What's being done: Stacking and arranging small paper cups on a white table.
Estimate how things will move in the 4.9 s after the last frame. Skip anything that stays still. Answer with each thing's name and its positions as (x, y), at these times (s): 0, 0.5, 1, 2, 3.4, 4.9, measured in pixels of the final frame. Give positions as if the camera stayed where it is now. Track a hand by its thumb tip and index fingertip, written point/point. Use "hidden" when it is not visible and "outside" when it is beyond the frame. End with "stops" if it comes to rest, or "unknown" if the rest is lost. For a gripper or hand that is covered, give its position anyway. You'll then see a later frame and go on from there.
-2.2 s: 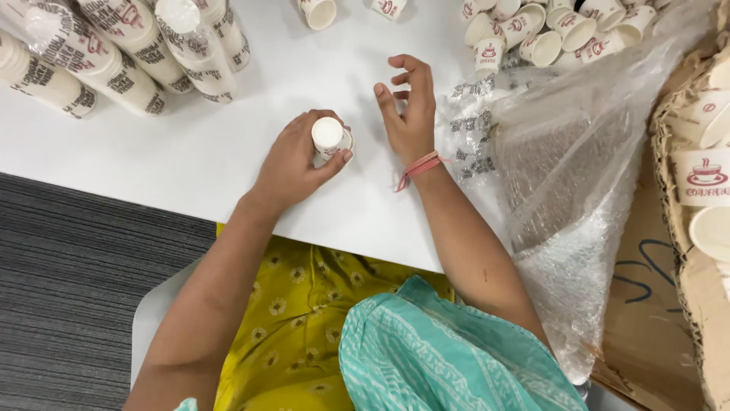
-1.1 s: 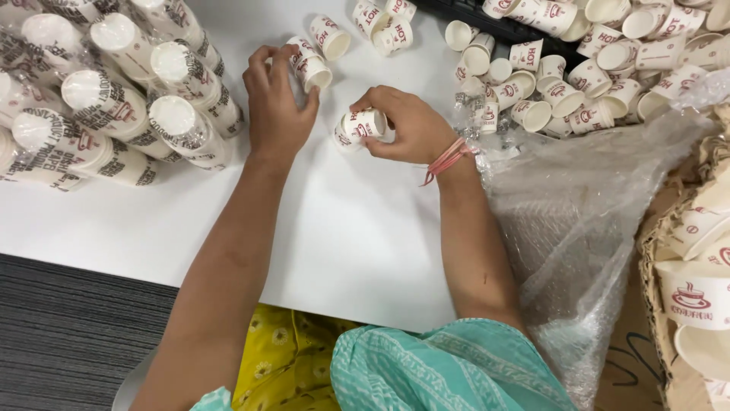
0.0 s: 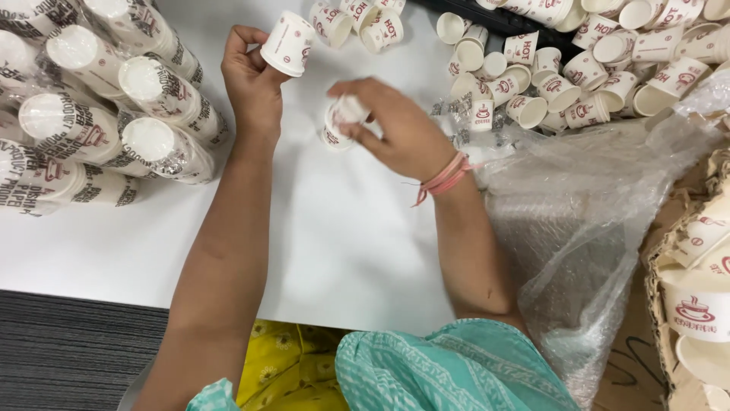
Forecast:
stack of upside-down paper cups: (335, 134) (335, 134) (335, 134) (335, 134) (359, 116) (348, 127)
small white paper cup with red print: (289, 45) (337, 88) (309, 70) (350, 135) hidden hidden
small white paper cup with red print: hidden hidden hidden hidden (441, 65) (370, 96)
left hand: (293, 51)/(270, 41) (327, 78)/(309, 74) (307, 64)/(288, 55) (328, 91)/(332, 76) (359, 148)/(365, 96) (353, 122)/(333, 72)
right hand: (344, 121)/(337, 82) (336, 106)/(347, 53) (337, 161)/(320, 119) (351, 148)/(340, 120) (416, 92)/(447, 36) (348, 122)/(378, 65)

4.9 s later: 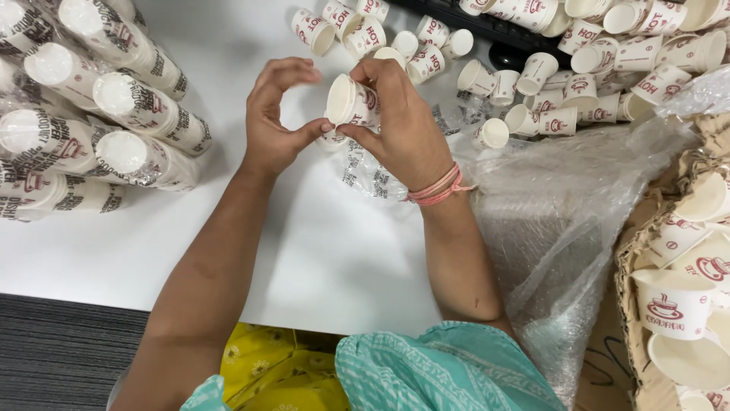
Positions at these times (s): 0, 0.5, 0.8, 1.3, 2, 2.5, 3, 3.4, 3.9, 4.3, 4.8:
stack of upside-down paper cups: (333, 137) (333, 137) (333, 137) (333, 137) (333, 137) (333, 137) (333, 137) (323, 124) (325, 118) (326, 127) (330, 113)
small white paper cup with red print: (354, 103) (385, 83) (333, 125) hidden hidden hidden hidden hidden hidden hidden hidden
small white paper cup with red print: (340, 100) (277, 48) (278, 47) (313, 76) (292, 180) (292, 180) (292, 180) hidden hidden hidden hidden
small white paper cup with red print: hidden hidden (401, 99) (401, 99) (401, 99) (401, 99) (401, 99) (383, 99) (355, 100) (328, 117) hidden
small white paper cup with red print: (385, 138) (385, 138) (385, 138) (385, 138) (385, 138) (385, 138) (385, 138) (385, 138) (385, 138) (374, 148) (364, 157)
left hand: (339, 128)/(318, 80) (261, 67)/(263, 68) (260, 67)/(264, 70) (293, 92)/(292, 90) (312, 97)/(311, 83) (308, 93)/(311, 78) (262, 68)/(305, 71) (342, 153)/(344, 120) (350, 140)/(343, 101) (349, 144)/(344, 92) (348, 137)/(337, 96)
right hand: (334, 128)/(359, 72) (374, 111)/(376, 64) (363, 134)/(317, 107) (337, 107)/(351, 55) (340, 136)/(320, 101) (317, 223)/(287, 214) (339, 140)/(348, 112) (378, 112)/(385, 97) (357, 124)/(352, 79) (354, 129)/(311, 97) (360, 169)/(365, 141)

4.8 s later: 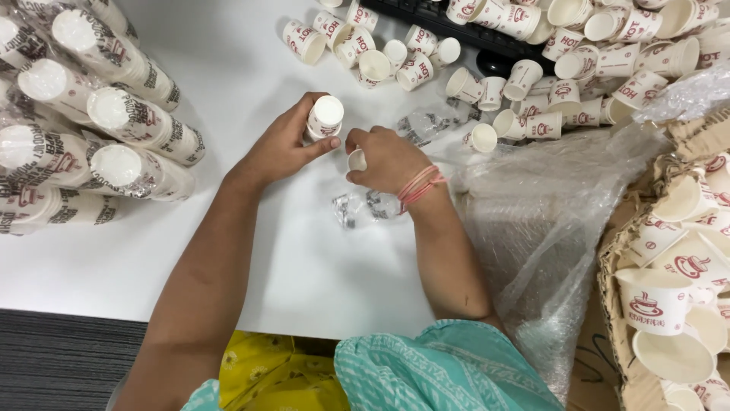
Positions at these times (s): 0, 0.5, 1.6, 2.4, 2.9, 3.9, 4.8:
stack of upside-down paper cups: (324, 120) (317, 128) (326, 120) (323, 126) (327, 119) (317, 137) (327, 120)
small white paper cup with red print: (358, 162) (320, 116) hidden hidden hidden hidden hidden
small white paper cup with red print: (414, 71) (414, 71) (410, 78) (343, 100) (330, 112) hidden hidden
small white paper cup with red print: (373, 67) (373, 67) (373, 67) (373, 67) (375, 71) (322, 126) hidden
left hand: (341, 143)/(330, 103) (332, 150)/(331, 98) (343, 141)/(333, 103) (342, 144)/(330, 96) (344, 142)/(333, 101) (326, 158)/(332, 119) (336, 141)/(324, 75)
right hand: (353, 174)/(357, 147) (327, 124)/(306, 89) (415, 101)/(407, 58) (351, 110)/(348, 60) (377, 108)/(371, 69) (327, 151)/(298, 112) (359, 129)/(351, 83)

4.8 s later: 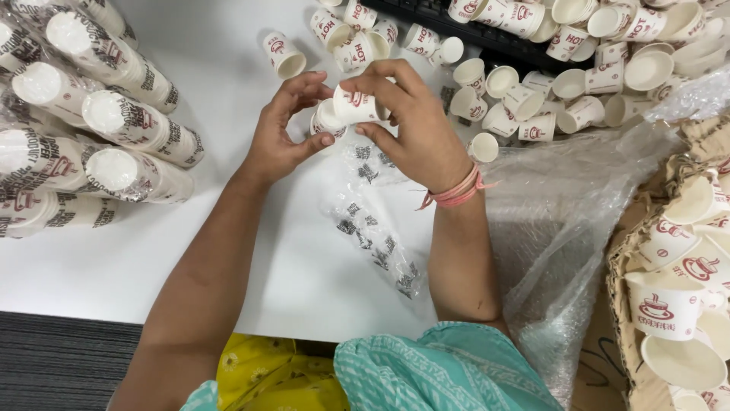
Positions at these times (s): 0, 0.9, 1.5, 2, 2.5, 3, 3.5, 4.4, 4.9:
small white paper cup with red print: (360, 104) (343, 115) (340, 118) (336, 115) (336, 115) (336, 115) hidden hidden hidden
small white paper cup with red print: (470, 74) (470, 74) (470, 74) (473, 68) (475, 62) (478, 57) (363, 97) (374, 81) (332, 118)
left hand: (336, 142)/(323, 76) (339, 148)/(332, 104) (339, 150)/(331, 100) (346, 164)/(338, 89) (344, 165)/(334, 87) (333, 140)/(319, 80) (329, 130)/(326, 107) (270, 96)/(275, 100) (265, 94)/(267, 97)
right hand: (358, 130)/(348, 84) (340, 129)/(335, 92) (340, 127)/(335, 96) (436, 97)/(450, 63) (437, 86)/(481, 50) (461, 59)/(486, 34) (343, 127)/(358, 58) (368, 104)/(393, 51) (326, 146)/(310, 108)

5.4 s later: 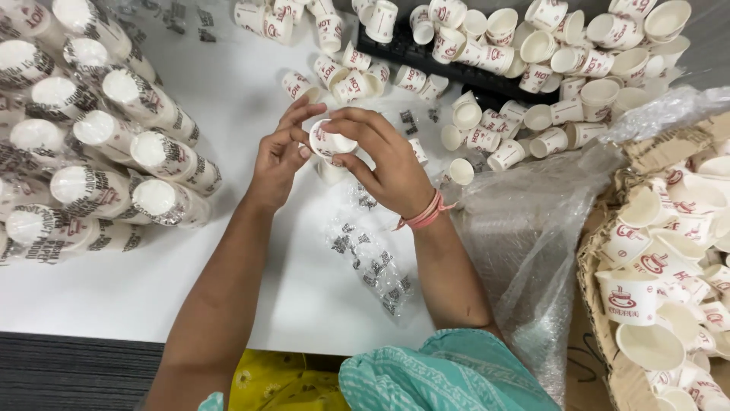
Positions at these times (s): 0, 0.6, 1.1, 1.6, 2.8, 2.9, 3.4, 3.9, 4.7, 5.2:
stack of upside-down paper cups: (331, 167) (331, 167) (331, 167) (331, 167) (331, 167) (331, 167) (331, 167) (324, 178) (328, 189) (319, 193)
small white paper cup with red print: (299, 87) (290, 96) (292, 147) (273, 184) (308, 196) (309, 195) (224, 176) (304, 160) (328, 184) hidden
small white paper cup with red print: hidden hidden hidden hidden hidden hidden (362, 136) (327, 172) hidden hidden
small white paper cup with red print: (416, 151) (416, 151) (416, 151) (416, 151) (416, 151) (416, 151) (416, 151) (416, 151) (405, 162) (325, 184)
left hand: (312, 153)/(314, 152) (302, 104)/(292, 73) (291, 142)/(294, 117) (285, 183)/(288, 174) (314, 210)/(309, 168) (320, 209)/(310, 171) (248, 193)/(231, 169) (329, 179)/(303, 134) (347, 198)/(330, 164) (342, 195)/(325, 161)
right hand: (334, 160)/(328, 127) (347, 158)/(336, 134) (338, 153)/(324, 143) (324, 159)/(325, 145) (332, 198)/(329, 155) (340, 195)/(332, 153) (363, 148)/(372, 115) (325, 198)/(341, 148) (399, 164)/(403, 146) (329, 197)/(318, 172)

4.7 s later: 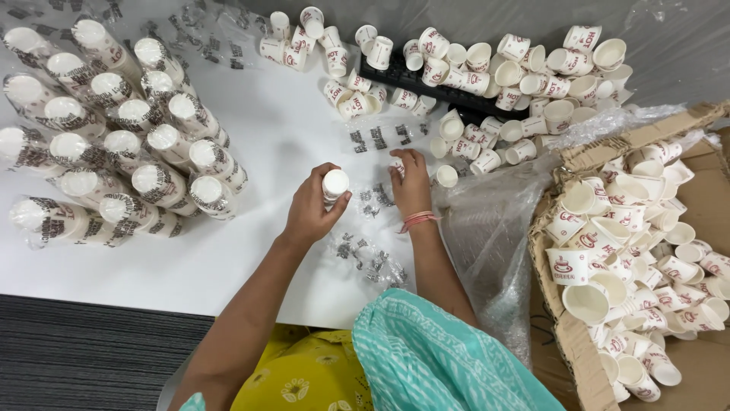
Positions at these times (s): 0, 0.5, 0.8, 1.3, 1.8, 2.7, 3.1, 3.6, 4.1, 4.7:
small white paper cup with red print: (397, 167) (332, 184) (326, 180) (323, 179) (323, 179) hidden hidden hidden hidden hidden
clear plastic sleeve with black print: (376, 199) (376, 199) (376, 199) (412, 195) (378, 249) (340, 197) (356, 193) (303, 201) (363, 197) (341, 172)
left hand: (349, 196)/(335, 168) (345, 195)/(330, 166) (341, 197)/(311, 156) (328, 212)/(294, 171) (359, 254)/(355, 235) (328, 227)/(323, 219) (332, 221)/(315, 191) (309, 196)/(312, 190) (305, 180)/(309, 173) (298, 187)/(297, 179)
right hand: (392, 168)/(394, 153) (336, 193)/(328, 174) (322, 201)/(310, 159) (410, 192)/(409, 176) (371, 222)/(373, 205) (371, 235)/(372, 226) (361, 225)/(360, 215) (374, 191)/(375, 198) (349, 196)/(347, 177) (341, 198)/(337, 198)

